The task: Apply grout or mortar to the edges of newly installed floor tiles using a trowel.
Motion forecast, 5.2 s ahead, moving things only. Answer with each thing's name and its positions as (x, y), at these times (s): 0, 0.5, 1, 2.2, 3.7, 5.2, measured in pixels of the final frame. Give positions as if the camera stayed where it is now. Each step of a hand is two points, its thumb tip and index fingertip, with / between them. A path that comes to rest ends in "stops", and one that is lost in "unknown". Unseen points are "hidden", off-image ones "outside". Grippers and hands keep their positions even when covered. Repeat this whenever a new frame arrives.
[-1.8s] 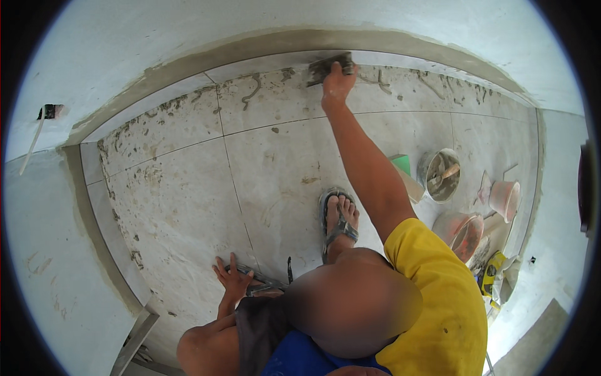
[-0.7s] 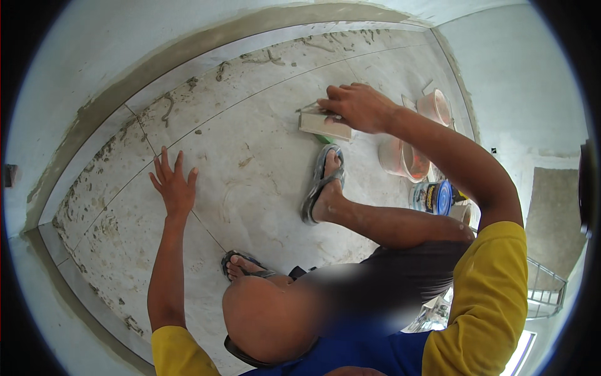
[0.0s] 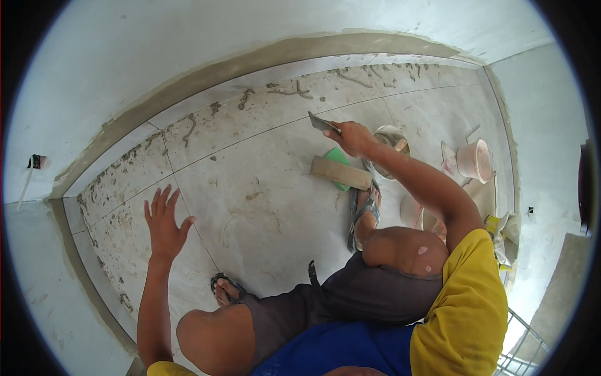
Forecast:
flat metal scraper trowel: (322, 123) (373, 139) (376, 93) (309, 72) (324, 67) (347, 66)
wooden float block: (341, 173) (359, 176) (327, 170) (281, 143) stops
green sponge: (337, 162) (331, 163) hidden (282, 146) stops
left hand: (190, 220)/(176, 192) (324, 199)/(354, 169) (308, 191)/(325, 159) (326, 183)/(261, 135) unknown
right hand: (323, 133)/(326, 124) (378, 146)/(370, 137) (380, 96)/(376, 104) (308, 73)/(310, 71) (322, 70)/(323, 66) (344, 66)/(343, 65)

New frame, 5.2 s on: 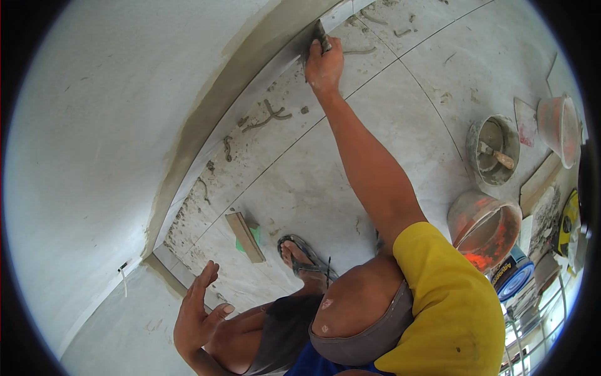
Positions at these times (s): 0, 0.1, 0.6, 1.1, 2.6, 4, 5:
flat metal scraper trowel: (319, 39) (320, 38) (305, 50) (316, 41) (342, 22) stops
right hand: (314, 44)/(314, 39) (315, 43)/(316, 38) (307, 51)/(308, 47) (319, 42)/(319, 36) (345, 19)/(348, 18) (351, 15)/(350, 26) (353, 15)/(356, 17)

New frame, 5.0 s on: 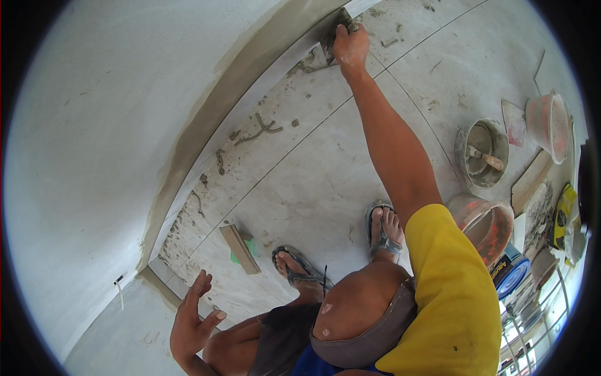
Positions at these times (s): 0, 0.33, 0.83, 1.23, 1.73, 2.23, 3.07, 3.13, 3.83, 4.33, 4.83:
flat metal scraper trowel: (336, 31) (335, 31) (338, 31) (346, 25) (350, 21) (361, 14) (375, 8) (369, 10) (375, 8) (363, 12) (359, 19)
right hand: (343, 25)/(346, 28) (341, 26)/(344, 24) (344, 22)/(347, 24) (350, 15)/(355, 18) (355, 13)/(359, 14) (367, 4)/(373, 7) outside/(385, 3) outside/(381, 1) outside (371, 0)/(368, 7) (364, 9)/(363, 14)

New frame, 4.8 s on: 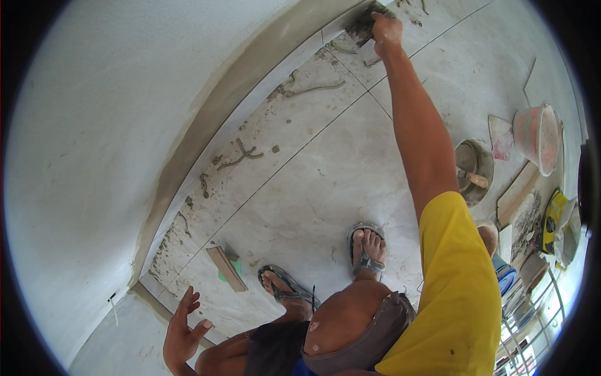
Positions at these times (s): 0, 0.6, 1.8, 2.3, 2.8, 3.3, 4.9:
flat metal scraper trowel: (364, 24) (323, 54) (312, 59) (283, 88) (293, 86) (357, 26) (439, 37)
left hand: (214, 325)/(187, 287) (225, 325)/(197, 283) (225, 334)/(196, 291) (225, 334)/(197, 291) (226, 333)/(198, 289) (220, 333)/(193, 294) unknown
right hand: (370, 13)/(369, 18) (324, 54)/(326, 52) (310, 67)/(310, 61) (288, 89)/(290, 83) (295, 81)/(297, 78) (364, 7)/(363, 17) (443, 24)/(439, 26)

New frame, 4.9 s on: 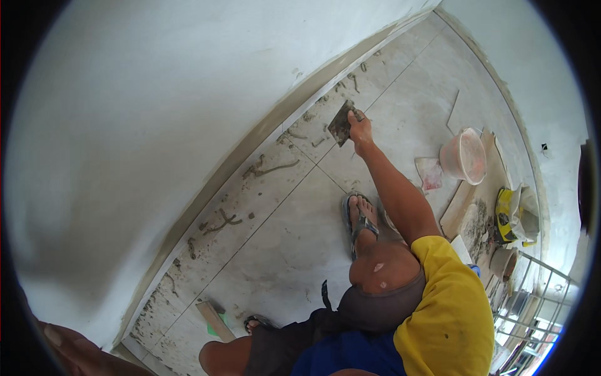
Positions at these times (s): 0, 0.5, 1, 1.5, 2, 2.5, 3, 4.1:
flat metal scraper trowel: (343, 122) (319, 98) (322, 94) (327, 91) (324, 95) (322, 97) (347, 72) (349, 71)
right hand: (344, 112)/(342, 114) (322, 100)/(322, 96) (323, 97)/(323, 90) (329, 92)/(329, 87) (326, 97)/(326, 90) (323, 99)/(324, 91) (347, 74)/(346, 73) (350, 71)/(349, 69)

